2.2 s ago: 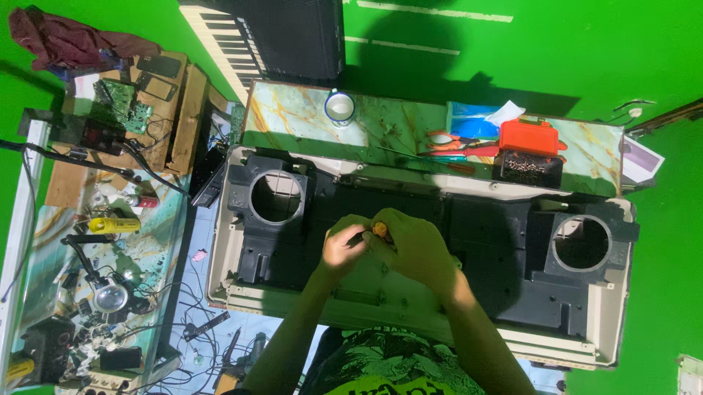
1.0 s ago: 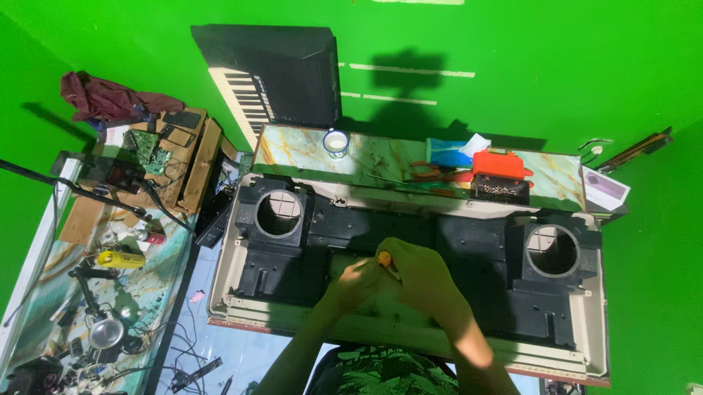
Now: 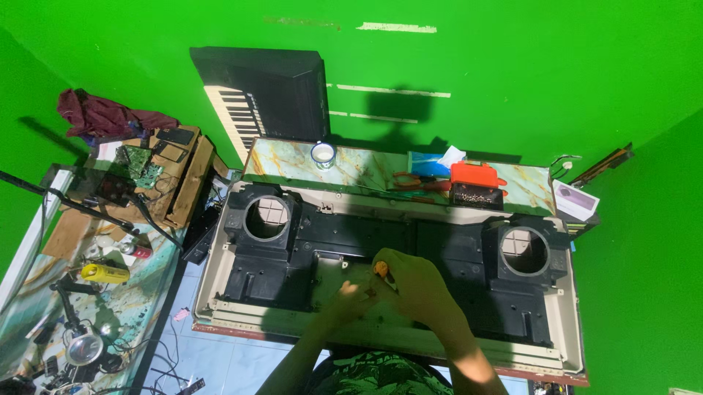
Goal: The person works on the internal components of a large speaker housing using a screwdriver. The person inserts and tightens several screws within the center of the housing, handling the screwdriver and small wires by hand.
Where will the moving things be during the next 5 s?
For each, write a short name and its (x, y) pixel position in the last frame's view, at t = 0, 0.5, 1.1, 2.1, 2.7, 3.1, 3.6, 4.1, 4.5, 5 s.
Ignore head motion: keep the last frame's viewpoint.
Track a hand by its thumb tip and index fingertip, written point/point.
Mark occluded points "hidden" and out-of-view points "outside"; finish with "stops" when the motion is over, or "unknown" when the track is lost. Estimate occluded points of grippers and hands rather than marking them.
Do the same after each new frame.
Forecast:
orange-handled screwdriver: (383, 271) (384, 272) (373, 271) (392, 303) stops
left hand: (382, 297)/(379, 284) (383, 298)/(383, 289) (367, 281)/(368, 273) (364, 283)/(362, 280) (370, 294)/(369, 286) (371, 297)/(369, 288) (371, 282)/(369, 273) (371, 260)/(368, 255) (376, 244)/(378, 236) (394, 239)/(394, 220)
right hand: (372, 278)/(380, 269) (375, 285)/(383, 270) (365, 279)/(377, 268) (361, 291)/(364, 281) (364, 306)/(362, 293) (364, 310)/(361, 294) (365, 294)/(364, 277) (372, 270)/(374, 262) (381, 250)/(384, 241) (405, 243)/(411, 234)

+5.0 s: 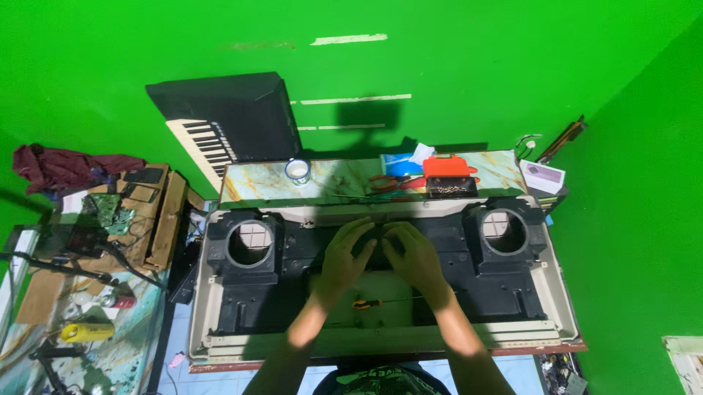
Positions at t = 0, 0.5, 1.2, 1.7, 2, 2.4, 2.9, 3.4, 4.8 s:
left hand: (373, 242)/(370, 223) (409, 236)/(407, 217) (418, 214)/(416, 193) (411, 223)/(405, 200) (409, 231)/(406, 209) (408, 240)/(407, 219) (413, 238)/(411, 220) (415, 223)/(411, 204) (383, 287)/(378, 267)
right hand: (385, 243)/(389, 234) (427, 235)/(430, 228) (445, 208)/(448, 201) (431, 211)/(433, 206) (424, 221)/(426, 216) (423, 232)/(425, 225) (422, 232)/(424, 223) (425, 219)/(426, 207) (392, 281)/(391, 268)

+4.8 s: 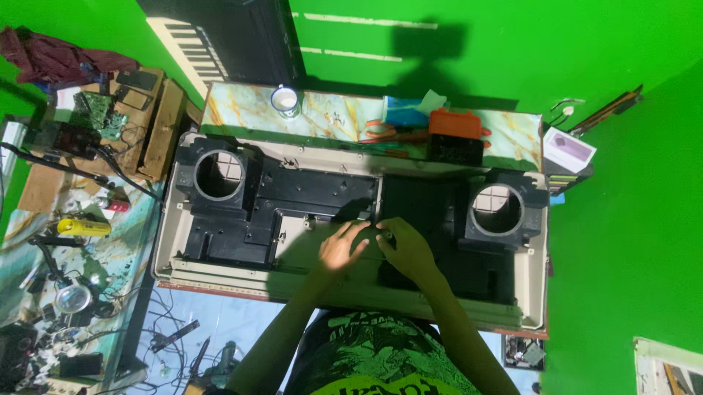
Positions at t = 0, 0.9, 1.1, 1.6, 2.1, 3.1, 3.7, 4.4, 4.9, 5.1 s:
orange-handled screwdriver: (369, 264) (369, 264) (369, 264) (374, 259) (376, 235) (352, 226) (362, 225) (358, 230) stops
left hand: (369, 240)/(368, 220) (360, 267)/(368, 249) (360, 262)/(368, 251) (363, 264)/(375, 253) (363, 252)/(371, 234) (356, 222)/(360, 214) (353, 228)/(360, 218) (354, 239)/(361, 230) (353, 240)/(357, 234) (355, 239)/(358, 236)
right hand: (377, 236)/(379, 223) (370, 265)/(368, 255) (372, 265)/(368, 254) (375, 263)/(370, 251) (356, 262)/(355, 251) (348, 256)/(357, 243) (352, 227)/(352, 215) (363, 217)/(357, 229) stops

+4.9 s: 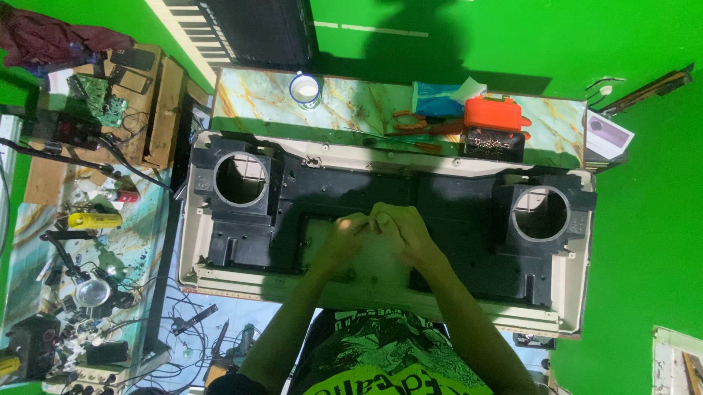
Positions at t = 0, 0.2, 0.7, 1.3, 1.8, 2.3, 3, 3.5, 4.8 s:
left hand: (368, 228)/(373, 221) (371, 227)/(373, 223) (371, 230)/(374, 227) (372, 232)/(376, 227) (373, 233)/(378, 224) (369, 232)/(377, 222) (376, 234)/(380, 219) stops
right hand: (383, 216)/(377, 228) (383, 211)/(377, 226) (381, 218)/(377, 234) (381, 222)/(381, 236) (381, 228)/(377, 227) (377, 225)/(385, 219) (378, 225)/(391, 218) (379, 229)/(387, 219) (385, 230)/(401, 232)

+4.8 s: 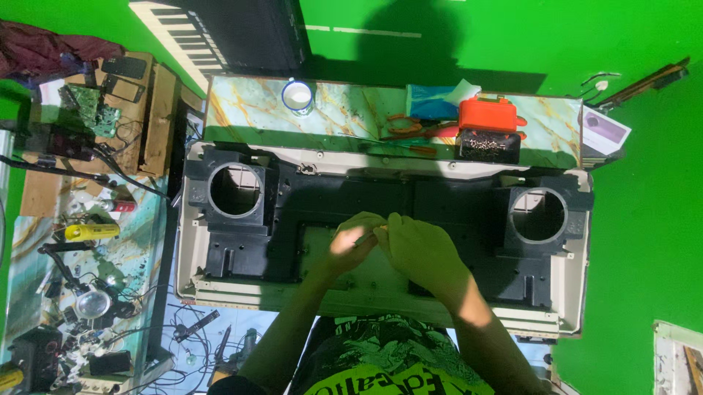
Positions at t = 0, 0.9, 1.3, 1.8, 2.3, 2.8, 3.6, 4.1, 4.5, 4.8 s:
orange-handled screwdriver: (380, 230) (378, 231) (376, 231) (371, 230) stops
left hand: (378, 237)/(383, 224) (369, 234)/(370, 235) (376, 237)/(380, 223) (370, 237)/(370, 237) (376, 243)/(381, 235) (374, 237)/(375, 220) (369, 240)/(368, 229) (370, 241)/(376, 222) (374, 243)/(373, 232) (372, 250)/(378, 233)
right hand: (381, 232)/(397, 234) (386, 234)/(394, 229) (377, 239)/(389, 232) (366, 233)/(380, 224) (367, 240)/(378, 232) (366, 236)/(376, 229) (359, 229)/(372, 225) (368, 234)/(377, 224) stops

